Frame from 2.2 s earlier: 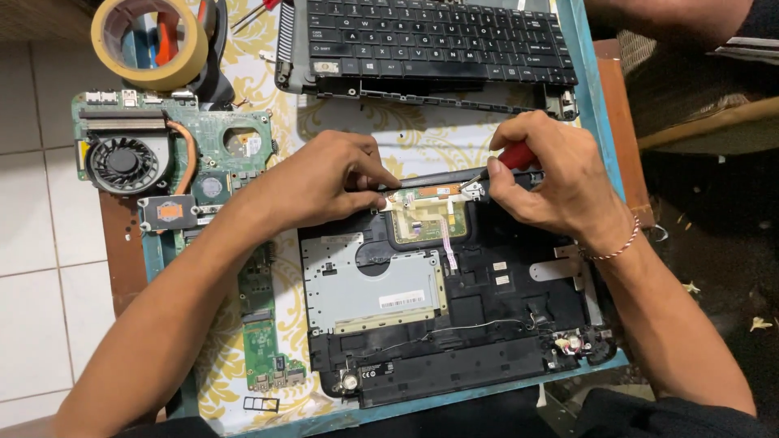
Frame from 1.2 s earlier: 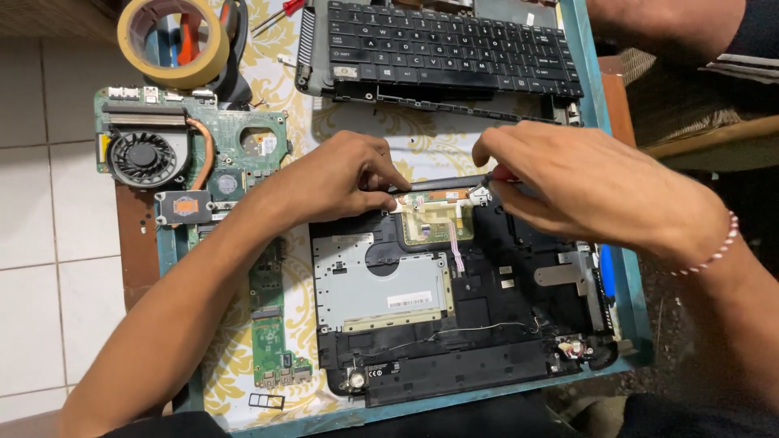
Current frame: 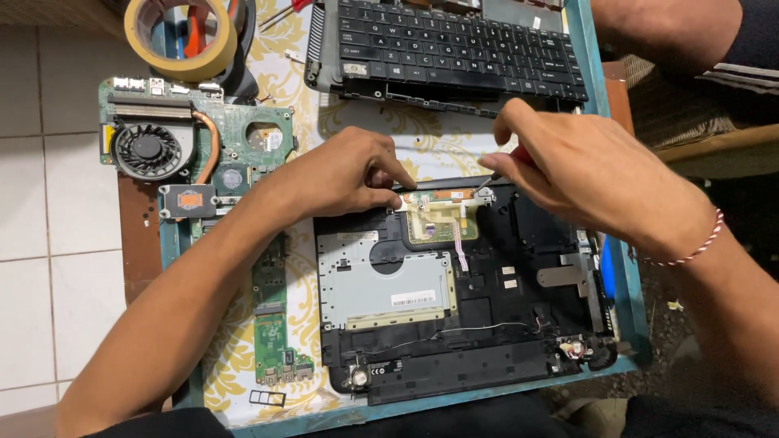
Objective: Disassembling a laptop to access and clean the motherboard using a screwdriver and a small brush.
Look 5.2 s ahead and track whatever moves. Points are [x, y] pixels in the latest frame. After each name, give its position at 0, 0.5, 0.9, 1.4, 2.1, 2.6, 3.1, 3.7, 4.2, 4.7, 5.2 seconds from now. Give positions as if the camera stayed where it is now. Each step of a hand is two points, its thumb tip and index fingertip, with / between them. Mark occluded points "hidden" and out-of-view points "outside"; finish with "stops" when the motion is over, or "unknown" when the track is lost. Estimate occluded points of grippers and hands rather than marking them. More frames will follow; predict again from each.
red-handled screwdriver: [516, 159] [510, 165] [510, 160] [515, 146] [505, 143] [503, 169] [500, 170] [486, 177] [443, 189] [455, 183] [459, 172]
left hand: [394, 204]/[410, 186] [393, 206]/[409, 188] [394, 206]/[410, 188] [406, 197]/[413, 177] [377, 160]/[381, 149] [381, 166]/[385, 157] [400, 190]/[405, 188] [396, 198]/[400, 190] [400, 199]/[399, 194] stops
right hand: [492, 161]/[517, 141] [519, 190]/[497, 152] [497, 187]/[500, 147] [501, 157]/[507, 128] [499, 144]/[509, 123] [480, 162]/[490, 142] [480, 163]/[486, 146] [476, 183]/[475, 152] [443, 171]/[492, 168] [445, 207]/[454, 169] [437, 189]/[439, 155]

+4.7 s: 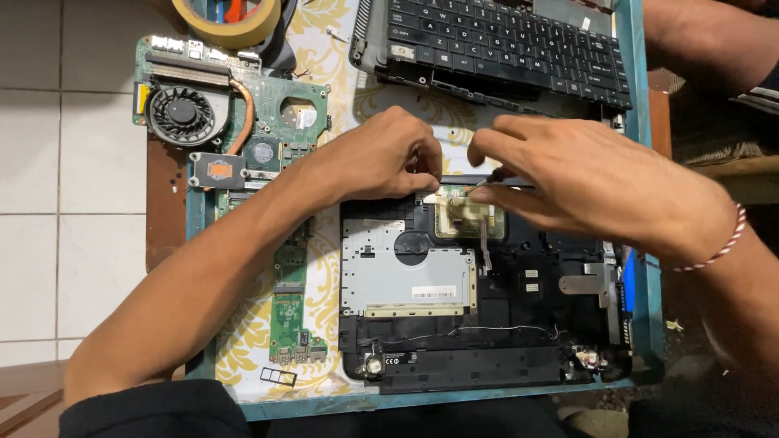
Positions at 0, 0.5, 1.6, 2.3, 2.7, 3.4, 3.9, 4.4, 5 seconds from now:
red-handled screwdriver: [498, 175] [503, 165] [508, 165] [504, 167] [506, 166] [520, 141] [515, 139] [504, 158] [490, 171]
left hand: [429, 187]/[430, 182] [428, 188]/[428, 183] [430, 190]/[429, 181] [430, 189]/[431, 180] [429, 190]/[430, 181] [438, 173]/[437, 167] [398, 148]/[403, 137] [404, 151]/[410, 138] [413, 184]/[418, 175]
right hand: [485, 199]/[497, 161] [479, 180]/[483, 146] [497, 182]/[493, 149] [505, 193]/[487, 152] [509, 185]/[489, 151] [506, 157]/[505, 123] [505, 147]/[507, 121] [492, 166]/[493, 141] [479, 182]/[477, 149]

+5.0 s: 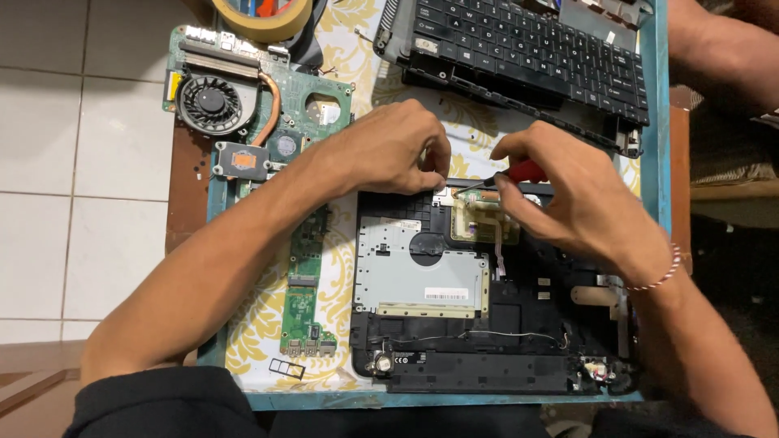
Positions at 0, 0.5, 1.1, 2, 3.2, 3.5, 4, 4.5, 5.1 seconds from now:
red-handled screwdriver: [514, 174] [463, 182] [477, 169] [482, 166] [556, 110] [560, 141] [557, 148] [537, 174] [496, 175]
left hand: [433, 182]/[438, 174] [432, 182]/[434, 174] [430, 183]/[441, 173] [432, 184]/[441, 174] [434, 143]/[441, 133] [426, 147]/[427, 136] [432, 146]/[438, 139] [429, 170]/[429, 162] [427, 188]/[422, 179]
right hand: [501, 184]/[502, 151] [478, 176]/[476, 162] [462, 183]/[486, 152] [463, 192]/[484, 151] [549, 120]/[552, 89] [555, 150]/[563, 128] [551, 157]/[558, 134] [527, 181]/[536, 154] [494, 196]/[476, 156]

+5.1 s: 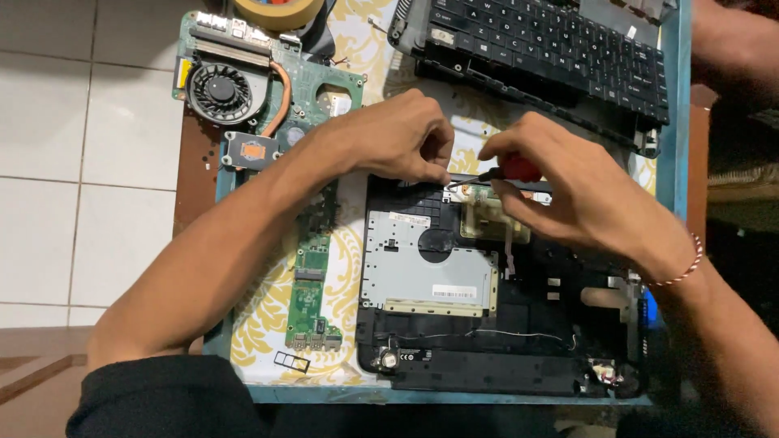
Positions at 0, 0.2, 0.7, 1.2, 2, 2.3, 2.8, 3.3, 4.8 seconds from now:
red-handled screwdriver: [509, 170] [500, 167] [479, 158] [475, 161] [482, 158] [485, 157] [475, 172] [538, 125] [643, 169]
left hand: [437, 183]/[432, 174] [442, 179]/[418, 168] [448, 183]/[432, 174] [438, 179]/[432, 168] [439, 175]/[432, 172] [439, 181]/[435, 171] [441, 182]/[435, 174] [467, 187]/[472, 171] [490, 168]/[486, 156]
right hand: [506, 191]/[489, 150] [460, 172]/[463, 149] [467, 171]/[481, 138] [494, 167]/[473, 144] [491, 184]/[488, 139] [494, 185]/[480, 136] [477, 161]/[483, 141] [513, 137]/[514, 102] [635, 154]/[653, 126]

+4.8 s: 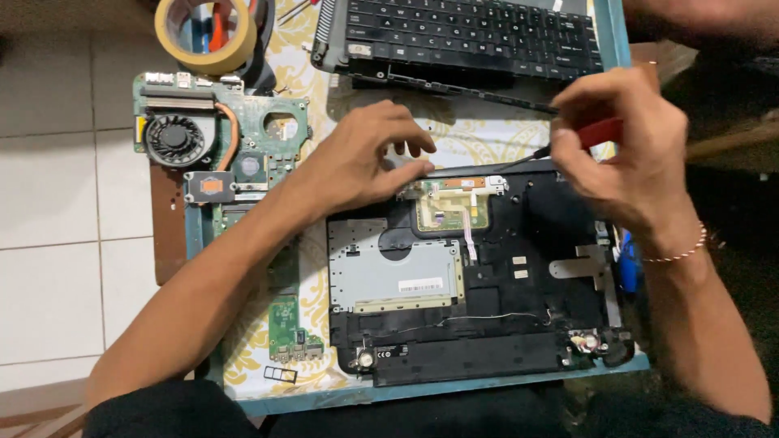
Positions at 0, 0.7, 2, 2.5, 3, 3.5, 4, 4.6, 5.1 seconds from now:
red-handled screwdriver: [572, 141] [574, 142] [557, 137] [536, 151] [530, 159] [540, 158] [548, 144] [542, 142] [567, 122]
left hand: [431, 164]/[428, 153] [449, 190]/[459, 179] [443, 184]/[452, 174] [429, 193]/[442, 175] [426, 195]/[438, 175] [412, 204]/[435, 175] [412, 203]/[436, 171] [410, 202]/[434, 172] [417, 191]/[431, 168]
right hand: [564, 128]/[570, 98] [558, 140]/[549, 108] [532, 144]/[538, 118] [521, 145]/[556, 142] [509, 150]/[549, 138] [541, 175]/[517, 138] [520, 157]/[548, 128] [519, 150]/[536, 130] [548, 136]/[559, 109]

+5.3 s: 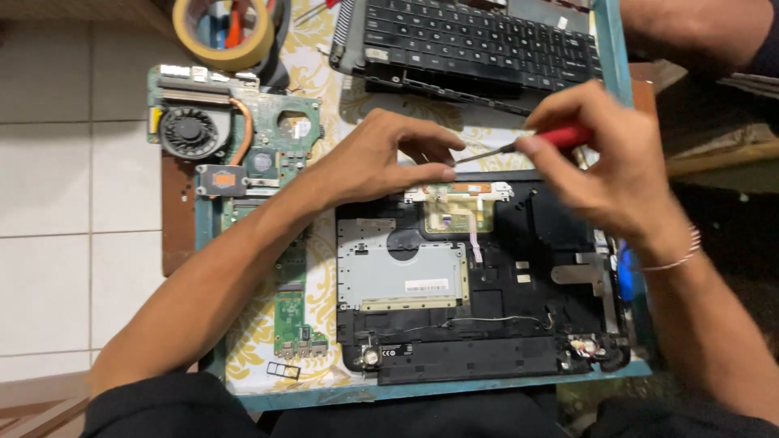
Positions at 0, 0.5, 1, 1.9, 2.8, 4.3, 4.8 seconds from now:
red-handled screwdriver: [542, 140] [538, 136] [531, 130] [561, 110] [581, 126] [504, 178] [506, 180]
left hand: [448, 180]/[463, 147] [389, 141]/[393, 129] [395, 149]/[402, 140] [416, 164]/[416, 159] [405, 181]/[396, 169] [420, 196]/[419, 189] [414, 187]/[423, 182]
right hand: [524, 143]/[537, 123] [519, 132]/[539, 116] [516, 132]/[537, 114] [543, 113]/[552, 95] [536, 128]/[570, 135] [492, 195]/[508, 190] [491, 199]/[508, 189]

